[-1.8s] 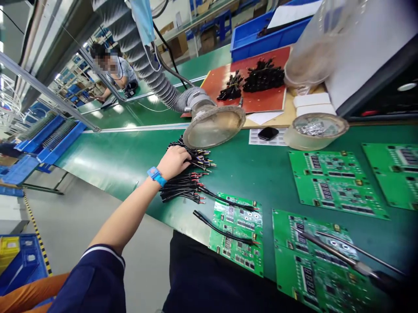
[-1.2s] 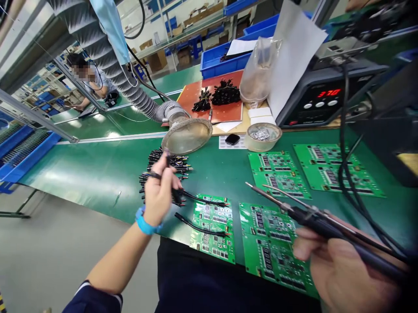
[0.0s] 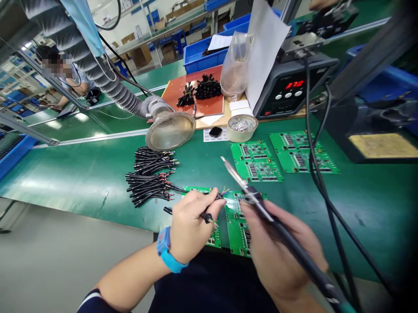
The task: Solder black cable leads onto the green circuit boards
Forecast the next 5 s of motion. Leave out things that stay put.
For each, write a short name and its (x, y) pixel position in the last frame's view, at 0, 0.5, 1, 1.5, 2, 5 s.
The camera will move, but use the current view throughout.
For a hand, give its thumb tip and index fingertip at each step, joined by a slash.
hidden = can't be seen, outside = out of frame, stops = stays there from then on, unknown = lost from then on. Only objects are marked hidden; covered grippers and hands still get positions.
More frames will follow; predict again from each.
soldering iron with solder feed tube: (278, 229) (280, 229) (273, 226) (272, 226) (270, 223) (284, 226)
black cable lead: (199, 203) (186, 199) (187, 200) (187, 200) (188, 199) (188, 195)
left hand: (220, 202)/(220, 189) (208, 210)/(210, 201) (208, 208)/(210, 201) (208, 207)/(210, 202) (207, 207)/(210, 203) (211, 206)/(210, 199)
right hand: (245, 207)/(263, 199) (264, 219)/(263, 225) (255, 215)/(254, 225) (258, 216)/(258, 224) (255, 213)/(254, 221) (275, 221)/(279, 217)

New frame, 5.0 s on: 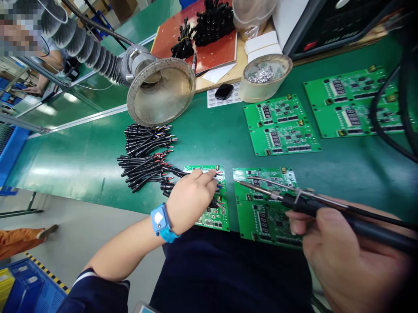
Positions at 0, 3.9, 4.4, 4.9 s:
soldering iron with solder feed tube: (323, 214) hidden hidden (310, 258)
left hand: (217, 188)/(216, 180) (212, 233)/(221, 221) (213, 233)/(220, 224) (215, 229)/(220, 221)

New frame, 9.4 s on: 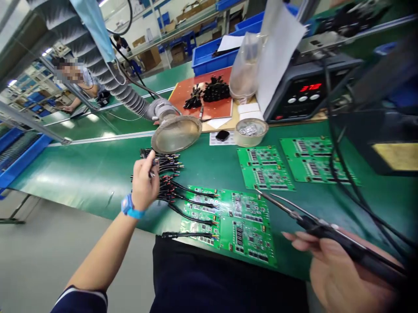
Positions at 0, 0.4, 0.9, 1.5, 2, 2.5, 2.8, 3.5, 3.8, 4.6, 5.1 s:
soldering iron with solder feed tube: (330, 235) (333, 237) (327, 226) (383, 267) (369, 268) (367, 268) (377, 273) (370, 263) (369, 263) (368, 258) (364, 258)
black cable lead: (149, 165) (253, 218) (244, 202) (236, 202) (238, 203) (238, 204) (238, 205) (236, 203) (235, 204) (237, 205) (237, 201)
left hand: (156, 169)/(154, 150) (274, 223)/(281, 209) (264, 200)/(269, 192) (265, 219)/(262, 211) (268, 222)/(263, 213) (268, 222)/(263, 212) (268, 221)/(263, 213) (255, 218)/(264, 212) (256, 220)/(263, 210) (257, 218)/(259, 213) (257, 216)/(262, 209)
right hand: (317, 235)/(324, 224) (284, 220)/(308, 202) (272, 196)/(292, 184) (360, 253)/(358, 248) (338, 249)/(340, 250) (339, 251)/(340, 254) (347, 251)/(350, 257) (341, 243)/(342, 249) (340, 243)/(341, 249) (340, 239)/(338, 241) (336, 240)/(335, 242)

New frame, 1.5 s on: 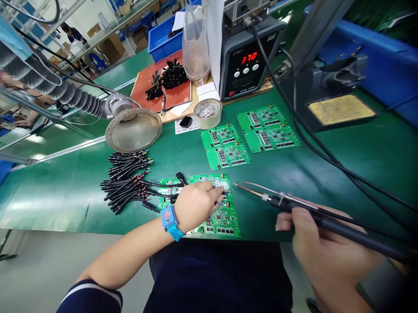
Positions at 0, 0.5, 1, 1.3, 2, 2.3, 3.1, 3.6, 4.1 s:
soldering iron with solder feed tube: (307, 214) (300, 217) (300, 217) (305, 219) (300, 213) (299, 212) (299, 209) (297, 209) hidden
right hand: (291, 206)/(292, 202) (279, 207)/(281, 207) (281, 208)/(281, 210) (285, 207)/(288, 211) (280, 201)/(282, 206) (280, 202)/(282, 206) (279, 198)/(280, 200) (277, 199)/(278, 201) unknown

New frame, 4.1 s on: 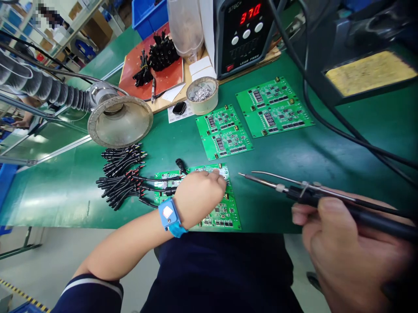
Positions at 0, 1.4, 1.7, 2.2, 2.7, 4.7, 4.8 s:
soldering iron with solder feed tube: hidden (293, 213) (313, 216) (348, 233) (332, 247) (335, 240) (329, 237)
black cable lead: (170, 191) (221, 196) (233, 202) (212, 228) (212, 218) (208, 217) (208, 216)
left hand: (213, 185)/(218, 181) (243, 196)/(244, 185) (257, 201)/(262, 193) (223, 225)/(228, 214) (230, 227)/(230, 217) (224, 231)/(233, 218) (226, 230)/(232, 215)

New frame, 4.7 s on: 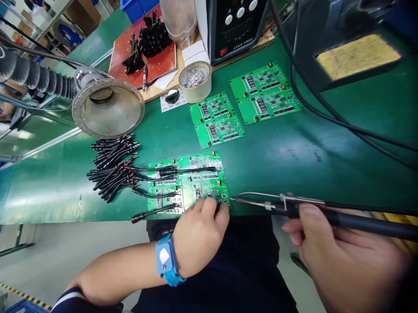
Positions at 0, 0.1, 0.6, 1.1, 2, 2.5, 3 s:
soldering iron with solder feed tube: (319, 215) (314, 213) (308, 216) (306, 222) (323, 229) (312, 216) (342, 220)
black cable lead: (201, 203) (201, 202) (189, 205) (188, 205) (187, 204) (186, 202) (187, 201)
left hand: (216, 215)/(225, 202) (218, 214)/(224, 200) (220, 209)/(223, 201) (219, 209)/(222, 199) (218, 208)/(221, 199) (219, 209)/(221, 198) (221, 209)/(221, 199)
right hand: (296, 204)/(295, 212) (293, 203)/(293, 211) (288, 205)/(285, 213) (284, 216)/(285, 224) (300, 218)/(299, 219) (291, 205)/(290, 216) (326, 206)/(333, 212)

